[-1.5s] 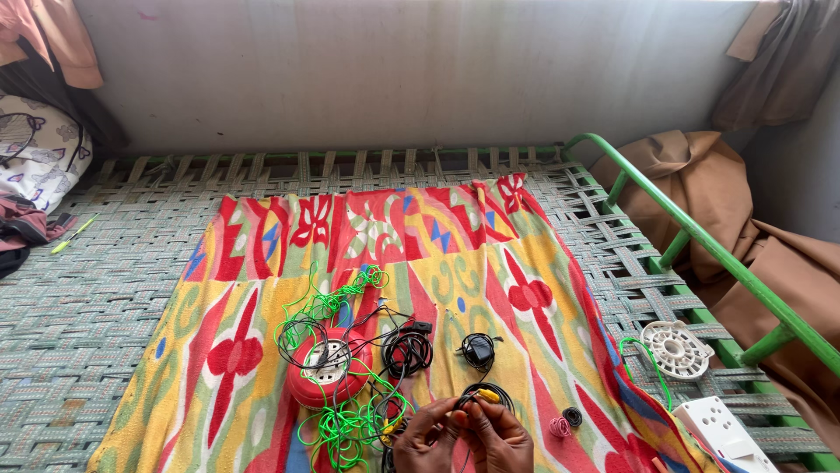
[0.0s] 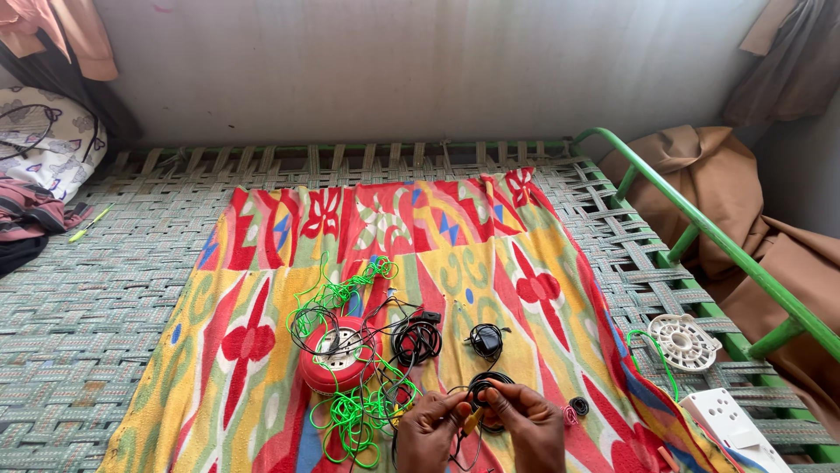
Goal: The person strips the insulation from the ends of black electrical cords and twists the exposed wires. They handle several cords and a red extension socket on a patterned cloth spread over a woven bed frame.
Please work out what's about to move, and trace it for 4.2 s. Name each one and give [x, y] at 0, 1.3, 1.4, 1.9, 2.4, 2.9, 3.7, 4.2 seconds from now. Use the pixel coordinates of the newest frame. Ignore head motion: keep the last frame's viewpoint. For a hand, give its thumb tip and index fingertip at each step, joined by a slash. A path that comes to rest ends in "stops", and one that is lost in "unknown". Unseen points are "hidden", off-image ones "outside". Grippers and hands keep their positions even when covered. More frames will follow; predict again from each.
right hand: [494, 395]/[490, 383] [499, 394]/[490, 384] [495, 393]/[490, 385] [483, 399]/[484, 392] [473, 405]/[469, 391] [482, 392]/[477, 380] [472, 406]/[463, 394] [487, 394]/[481, 382]

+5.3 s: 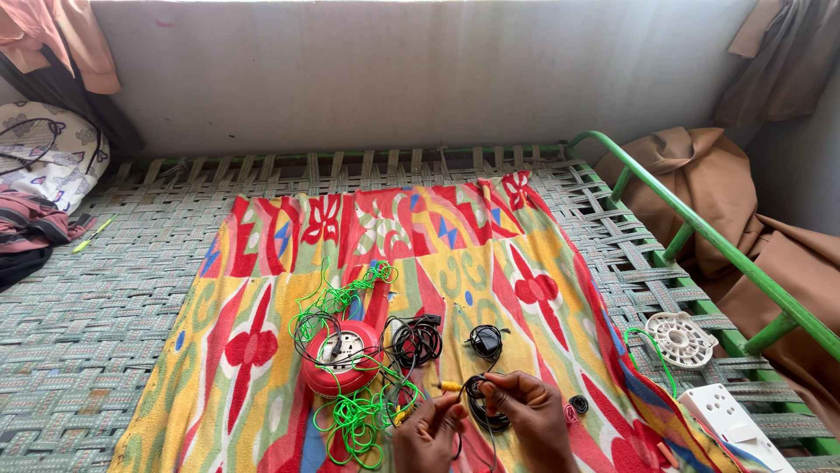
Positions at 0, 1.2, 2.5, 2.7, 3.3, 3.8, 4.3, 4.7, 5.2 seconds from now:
left hand: [458, 410]/[458, 400] [446, 397]/[447, 396] [455, 399]/[456, 382] [458, 398]/[458, 384] [451, 400]/[455, 386] [461, 397]/[458, 380] [455, 401]/[456, 386] [439, 406]/[445, 389] [466, 403]/[464, 391]
right hand: [489, 388]/[484, 381] [468, 400]/[463, 391] [478, 395]/[473, 385] [479, 395]/[474, 387] [465, 407]/[460, 384] [483, 391]/[477, 378] [469, 405]/[463, 382] [489, 386]/[481, 373] [490, 382]/[483, 372]

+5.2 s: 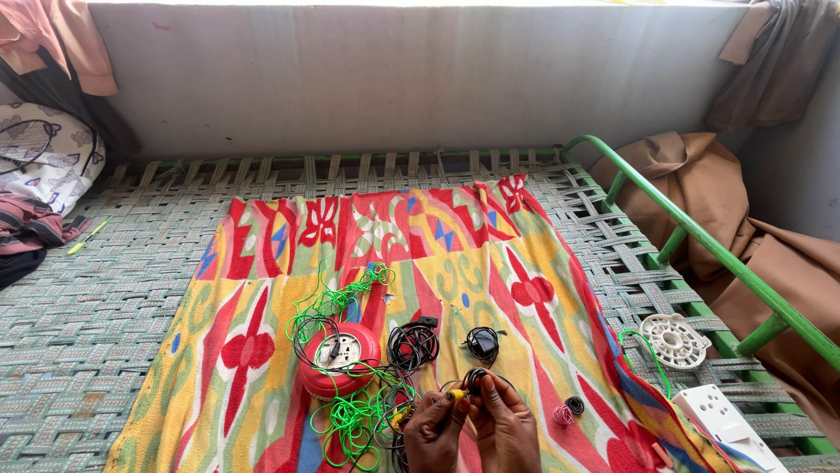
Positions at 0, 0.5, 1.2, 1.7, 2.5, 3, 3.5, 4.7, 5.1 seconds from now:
left hand: [466, 405]/[463, 393] [457, 400]/[459, 399] [448, 397]/[446, 396] [470, 409]/[463, 388] [447, 399]/[446, 386] [452, 403]/[453, 380] [444, 393]/[442, 382] [440, 402]/[439, 395] [432, 392]/[430, 391]
right hand: [489, 384]/[483, 374] [479, 391]/[477, 383] [460, 404]/[451, 393] [488, 386]/[483, 376] [476, 411]/[470, 385] [483, 390]/[476, 374] [465, 397]/[461, 381] [464, 401]/[462, 384] [452, 398]/[448, 378]

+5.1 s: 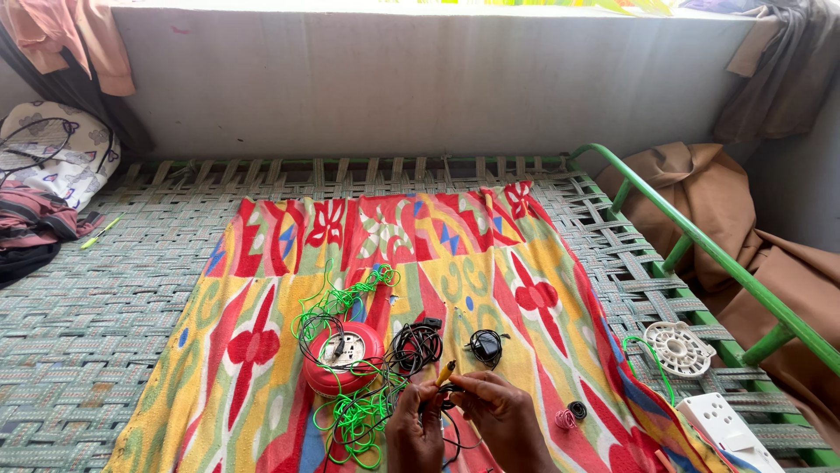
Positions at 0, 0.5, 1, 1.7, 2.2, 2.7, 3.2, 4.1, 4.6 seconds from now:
left hand: [437, 393]/[435, 393] [440, 392]/[443, 380] [447, 396]/[443, 396] [435, 398]/[434, 385] [449, 394]/[449, 388] [459, 397]/[456, 381] [448, 403]/[452, 386] [450, 396]/[451, 374] [450, 399]/[445, 383]
right hand: [457, 400]/[453, 380] [458, 401]/[454, 386] [461, 401]/[450, 391] [471, 415]/[473, 369] [472, 403]/[467, 382] [476, 396]/[477, 377] [470, 404]/[466, 386] stops

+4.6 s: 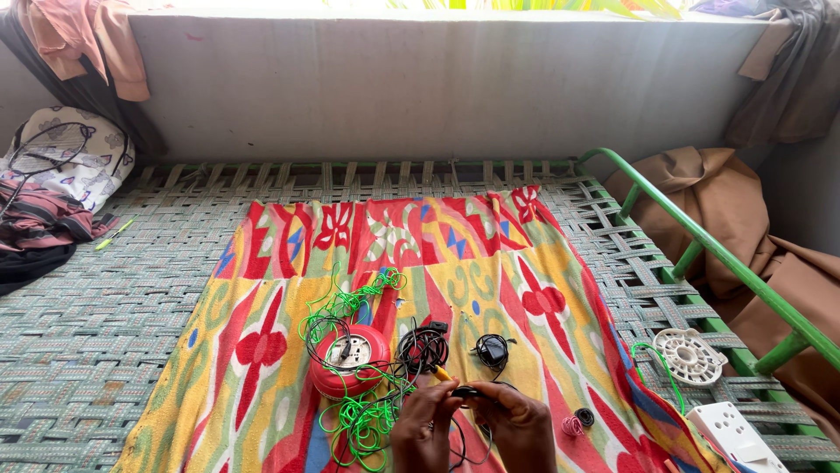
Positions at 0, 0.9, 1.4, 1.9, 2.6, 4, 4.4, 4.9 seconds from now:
left hand: [454, 399]/[448, 383] [442, 391]/[443, 382] [447, 395]/[446, 378] [453, 398]/[450, 378] [448, 405]/[455, 386] [455, 406]/[455, 393] [462, 396]/[464, 374] [444, 397]/[448, 376]
right hand: [477, 400]/[472, 384] [457, 404]/[452, 390] [464, 400]/[459, 389] [476, 396]/[470, 381] [472, 409]/[473, 378] [475, 406]/[471, 385] [488, 388]/[488, 367] [466, 404]/[464, 378]

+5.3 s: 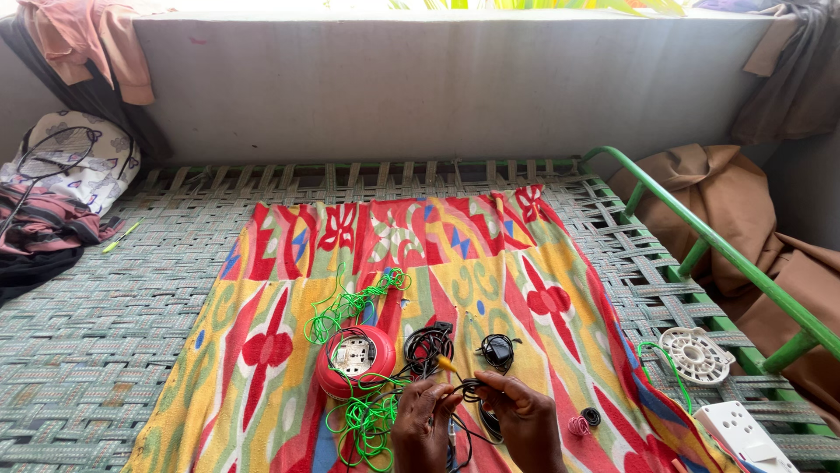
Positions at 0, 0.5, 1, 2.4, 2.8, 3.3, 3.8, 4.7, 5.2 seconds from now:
left hand: [455, 398]/[447, 388] [459, 400]/[452, 379] [437, 398]/[442, 381] [467, 405]/[458, 381] [471, 404]/[464, 388] [462, 403]/[466, 381] [463, 409]/[456, 396] [454, 401]/[450, 382] [440, 395]/[438, 375]
right hand: [482, 394]/[478, 376] [483, 396]/[482, 381] [478, 406]/[479, 378] [474, 397]/[478, 377] [483, 401]/[477, 375] [482, 402]/[471, 377] [477, 395]/[473, 378] [470, 404]/[469, 387] [471, 413]/[466, 410]

